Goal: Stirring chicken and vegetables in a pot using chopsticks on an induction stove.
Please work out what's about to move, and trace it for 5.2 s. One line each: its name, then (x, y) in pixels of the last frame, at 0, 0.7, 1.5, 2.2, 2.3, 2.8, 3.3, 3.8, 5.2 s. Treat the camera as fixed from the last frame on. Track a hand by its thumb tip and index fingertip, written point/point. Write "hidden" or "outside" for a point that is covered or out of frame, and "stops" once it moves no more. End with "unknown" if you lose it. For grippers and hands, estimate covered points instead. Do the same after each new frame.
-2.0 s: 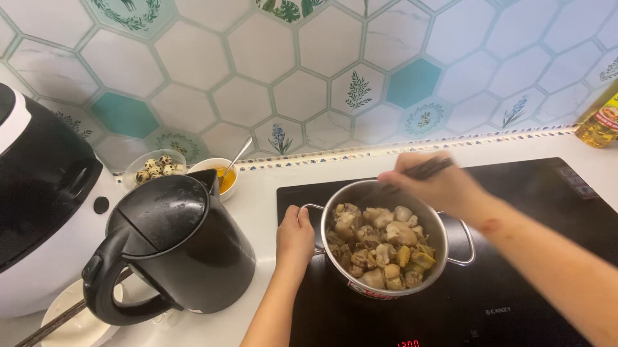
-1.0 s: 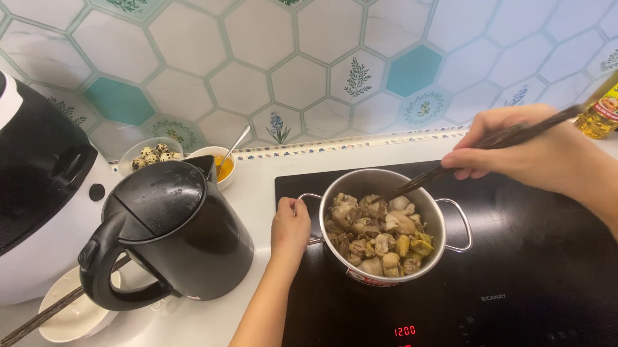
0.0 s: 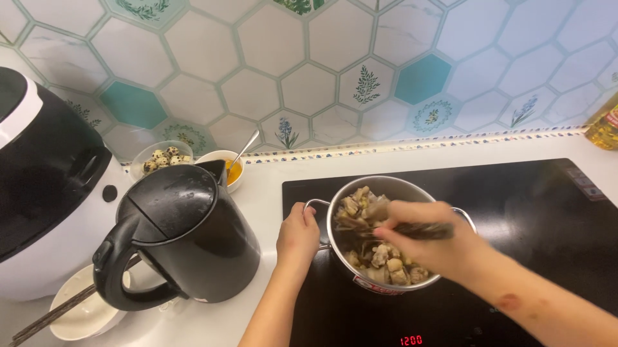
pair of dark wooden chopsticks: (396, 230) (388, 258) (403, 186) (417, 175) (408, 181) (459, 173) (419, 181) (453, 168) (434, 196)
right hand: (376, 238)/(391, 232) (363, 260)/(377, 258) (380, 189)/(389, 193) (393, 185)/(400, 188) (387, 184)/(399, 190) (429, 165)/(433, 173) (400, 171)/(401, 185) (433, 148)/(438, 165) (412, 181)/(416, 200)

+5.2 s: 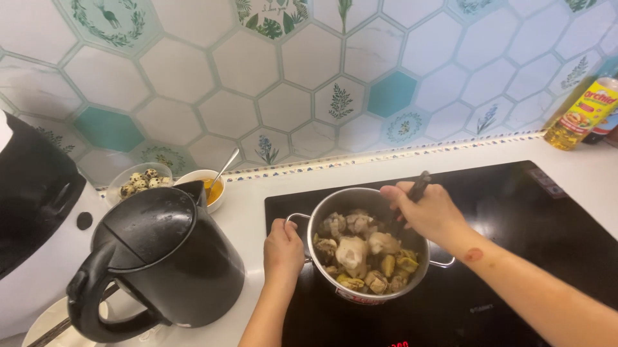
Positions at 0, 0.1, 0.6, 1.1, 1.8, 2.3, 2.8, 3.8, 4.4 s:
pair of dark wooden chopsticks: (409, 202) (412, 200) (421, 221) (451, 184) (429, 208) (445, 193) (419, 282) (418, 290) (395, 285)
right hand: (388, 190)/(393, 207) (390, 189)/(393, 206) (405, 219)/(404, 219) (428, 190)/(430, 193) (406, 190)/(417, 214) (427, 199)/(440, 191) (385, 289)/(407, 276) (378, 301)/(402, 293) (367, 314)/(376, 300)

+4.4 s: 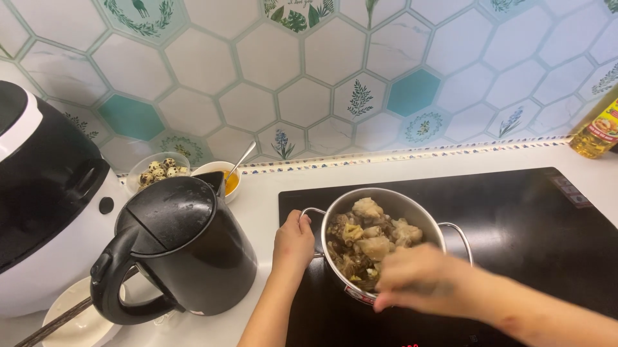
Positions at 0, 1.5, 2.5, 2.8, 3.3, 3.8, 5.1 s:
pair of dark wooden chopsticks: (410, 284) (426, 241) (477, 210) (430, 282) (472, 290) (461, 192) (434, 203)
right hand: (380, 311)/(390, 298) (407, 251)/(414, 246) (455, 217)/(456, 215) (412, 304)/(420, 294) (437, 298)/(435, 288) (434, 195)/(445, 196) (409, 205)/(435, 211)

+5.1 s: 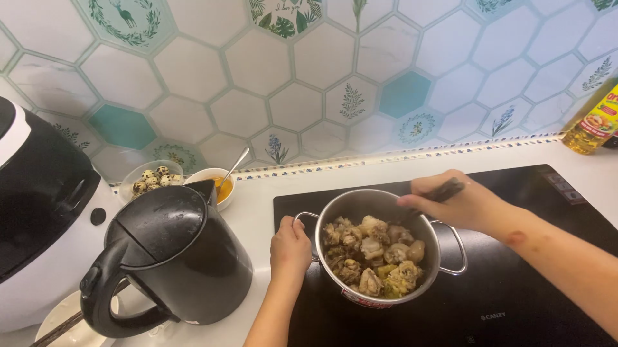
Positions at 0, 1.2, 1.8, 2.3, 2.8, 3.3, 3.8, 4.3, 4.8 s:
pair of dark wooden chopsticks: (427, 202) (368, 233) (419, 188) (374, 200) (390, 251) (391, 231) (398, 191) (430, 182) (405, 203)
right hand: (401, 206)/(428, 210) (346, 249)/(351, 243) (402, 175)/(405, 189) (352, 195)/(363, 208) (364, 264)/(370, 260) (369, 243)/(375, 241) (383, 188)/(389, 194) (403, 178)/(416, 186) (385, 196)/(402, 208)

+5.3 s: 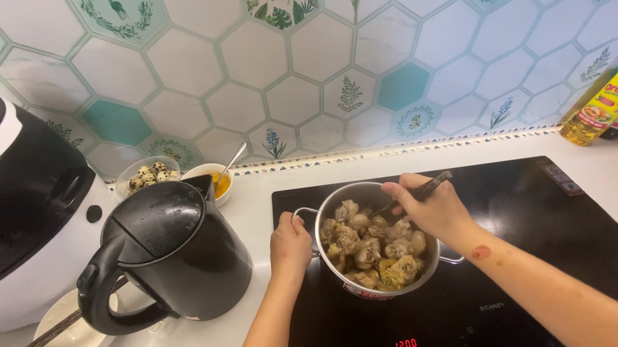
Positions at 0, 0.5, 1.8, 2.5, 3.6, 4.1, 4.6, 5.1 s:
pair of dark wooden chopsticks: (411, 196) (397, 192) (433, 194) (448, 222) (419, 290) (454, 235) (411, 307) (424, 241)
right hand: (388, 187)/(398, 203) (370, 201)/(388, 205) (405, 179)/(431, 200) (431, 243)/(437, 226) (389, 309)/(413, 293) (427, 250)/(440, 244) (374, 309)/(397, 296) (398, 255)/(410, 249)

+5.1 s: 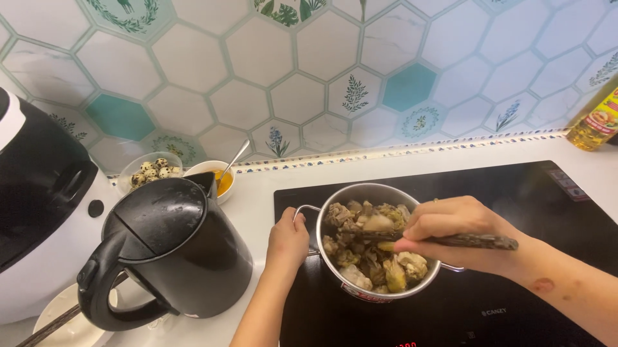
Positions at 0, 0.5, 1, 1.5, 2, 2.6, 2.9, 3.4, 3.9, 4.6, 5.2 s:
pair of dark wooden chopsticks: (430, 238) (390, 248) (386, 219) (399, 193) (435, 180) (419, 178) (410, 197) (420, 201) (429, 198) (468, 185) (449, 218)
right hand: (402, 253)/(415, 246) (364, 267)/(383, 258) (361, 217)/(368, 220) (376, 188)/(393, 203) (407, 176)/(423, 187) (403, 161)/(416, 181) (387, 186)/(403, 202) (398, 187)/(408, 204) (411, 184)/(425, 201) (431, 164)/(459, 189) (426, 212)/(449, 221)

